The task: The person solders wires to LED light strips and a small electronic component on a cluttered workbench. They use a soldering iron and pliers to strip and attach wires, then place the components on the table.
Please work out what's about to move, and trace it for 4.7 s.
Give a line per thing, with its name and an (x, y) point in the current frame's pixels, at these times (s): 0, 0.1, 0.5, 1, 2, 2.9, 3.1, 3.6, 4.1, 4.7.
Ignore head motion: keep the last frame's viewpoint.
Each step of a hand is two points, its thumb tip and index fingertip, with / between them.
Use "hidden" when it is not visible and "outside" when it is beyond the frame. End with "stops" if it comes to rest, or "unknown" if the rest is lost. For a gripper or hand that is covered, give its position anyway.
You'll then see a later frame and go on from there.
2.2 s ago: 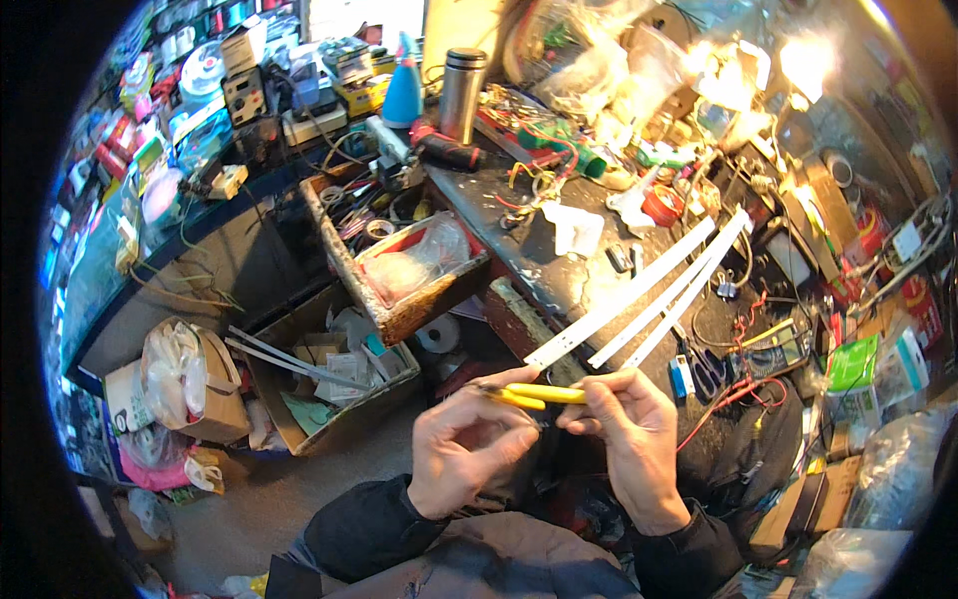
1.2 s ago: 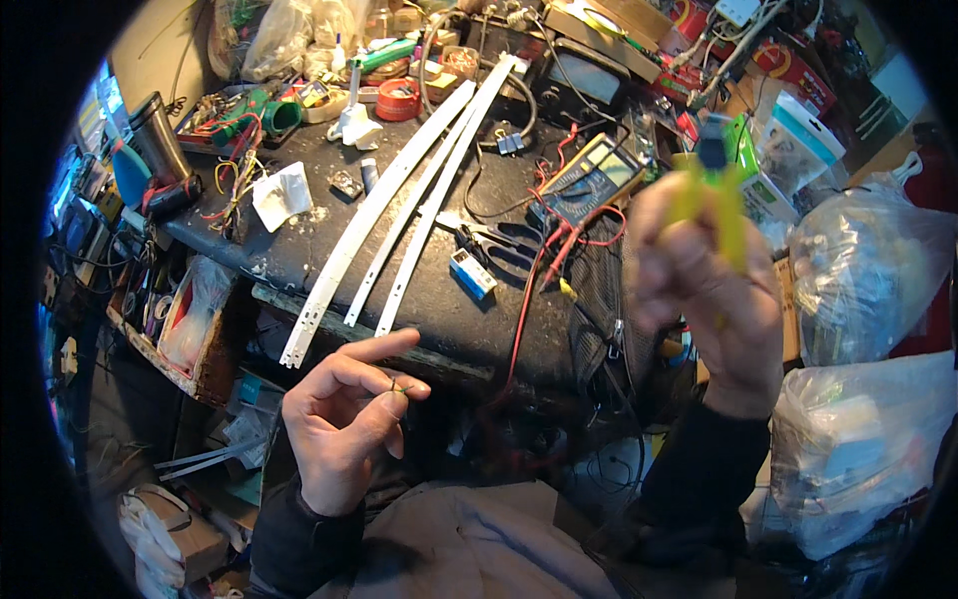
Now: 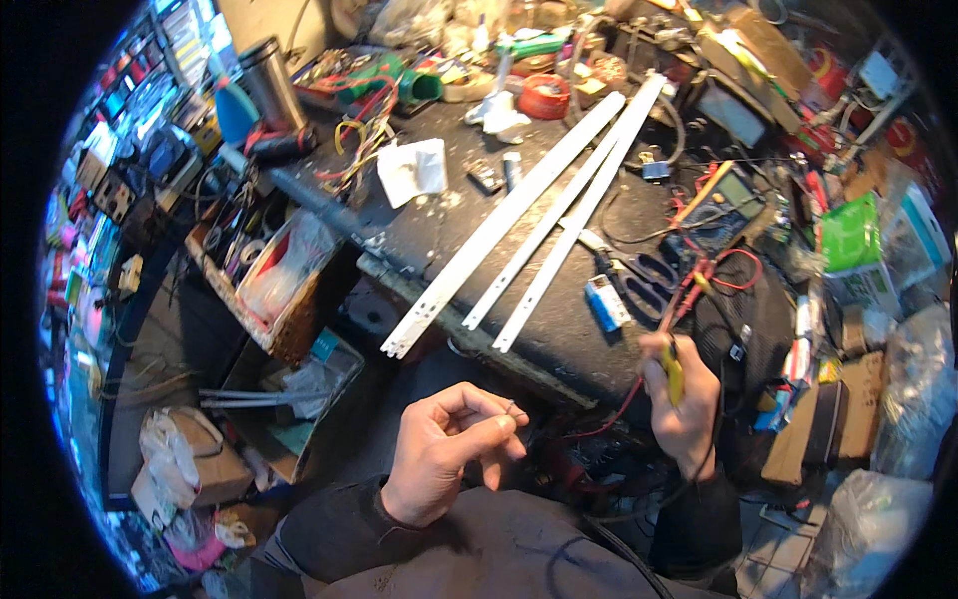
yellow-handled cutting pliers: (672, 368) (665, 427) (529, 472) (528, 469) (530, 466) (557, 477) (552, 484) stops
short thin wire piece: (512, 407) (501, 414) (498, 432) (502, 426) (507, 421) (547, 456) (540, 457) stops
left hand: (505, 422)/(504, 422) (498, 427)/(494, 425) (492, 443)/(489, 446) (500, 441)/(499, 435) (507, 437)/(505, 432) (536, 454)/(535, 455) (529, 459)/(526, 462) (530, 467)/(522, 471) stops
right hand: (647, 371)/(642, 356) (615, 420)/(616, 415) (505, 488)/(506, 460) (500, 485)/(503, 465) (500, 481)/(500, 461) (531, 496)/(519, 485) (535, 503)/(527, 485) stops

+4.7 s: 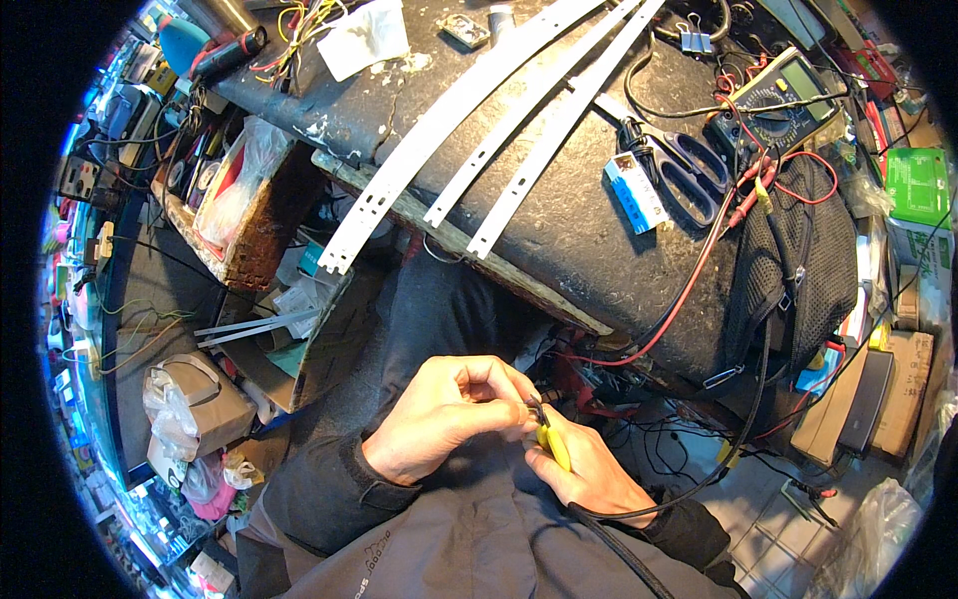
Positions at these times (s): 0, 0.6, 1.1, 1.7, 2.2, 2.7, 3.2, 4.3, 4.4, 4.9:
yellow-handled cutting pliers: (551, 434) (552, 435) (554, 434) (563, 427) (592, 437) (788, 486) (720, 33) (681, 59) stops
short thin wire piece: (533, 407) (534, 408) (534, 408) (537, 411) (511, 403) (462, 423) (494, 423) (570, 309) (603, 261) (608, 169)
left hand: (525, 413)/(514, 418) (527, 414)/(518, 418) (528, 414)/(515, 420) (527, 413)/(518, 416) (500, 408)/(494, 411) (449, 429)/(450, 424) (481, 429)/(486, 419) (551, 324)/(554, 316) (589, 277)/(585, 273) (597, 176)/(591, 171)
right hand: (530, 455)/(522, 431) (534, 457)/(523, 429) (532, 450)/(524, 434) (534, 447)/(526, 431) (606, 455)/(609, 443) (793, 487)/(785, 482) (738, 57)/(721, 52) unknown

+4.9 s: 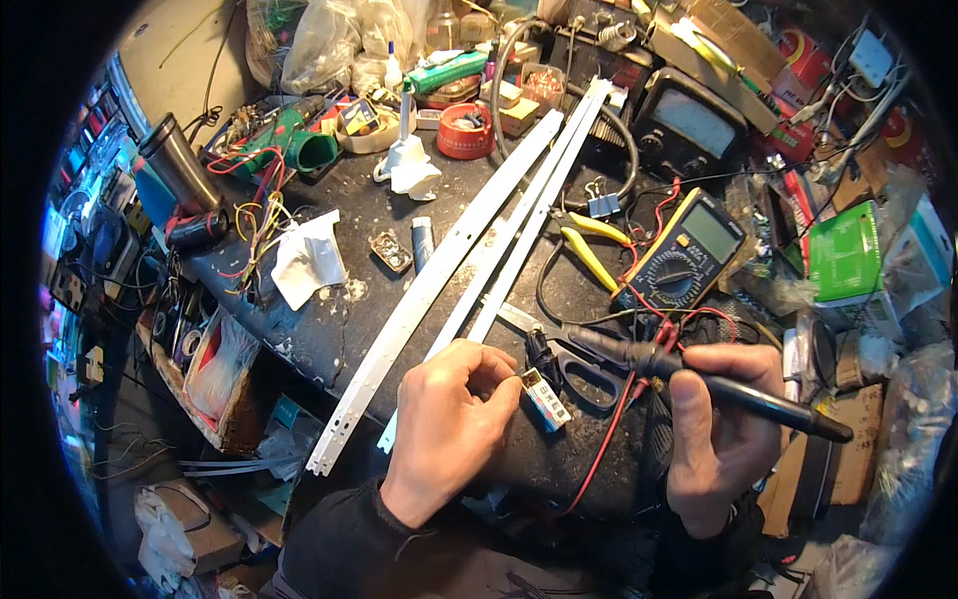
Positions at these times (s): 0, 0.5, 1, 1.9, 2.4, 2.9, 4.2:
black soldering iron: (700, 380) (668, 414) (653, 414) (657, 413) (652, 415) (648, 417) (655, 415)
right hand: (674, 373)/(698, 356) (625, 420)/(647, 388) (601, 418)/(622, 389) (605, 414)/(625, 387) unknown

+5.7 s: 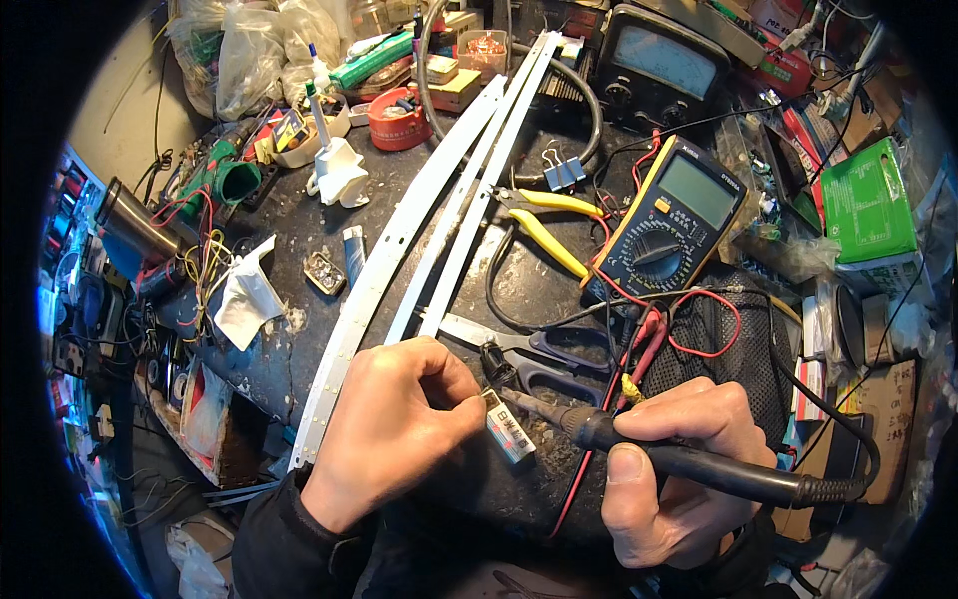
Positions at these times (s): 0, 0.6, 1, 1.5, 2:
black soldering iron: (668, 455) (663, 454) (657, 456) (627, 458) (626, 458)
right hand: (599, 457)/(624, 421) (596, 457)/(620, 421) (585, 456)/(614, 423) (560, 458)/(581, 426) (554, 447)/(578, 426)

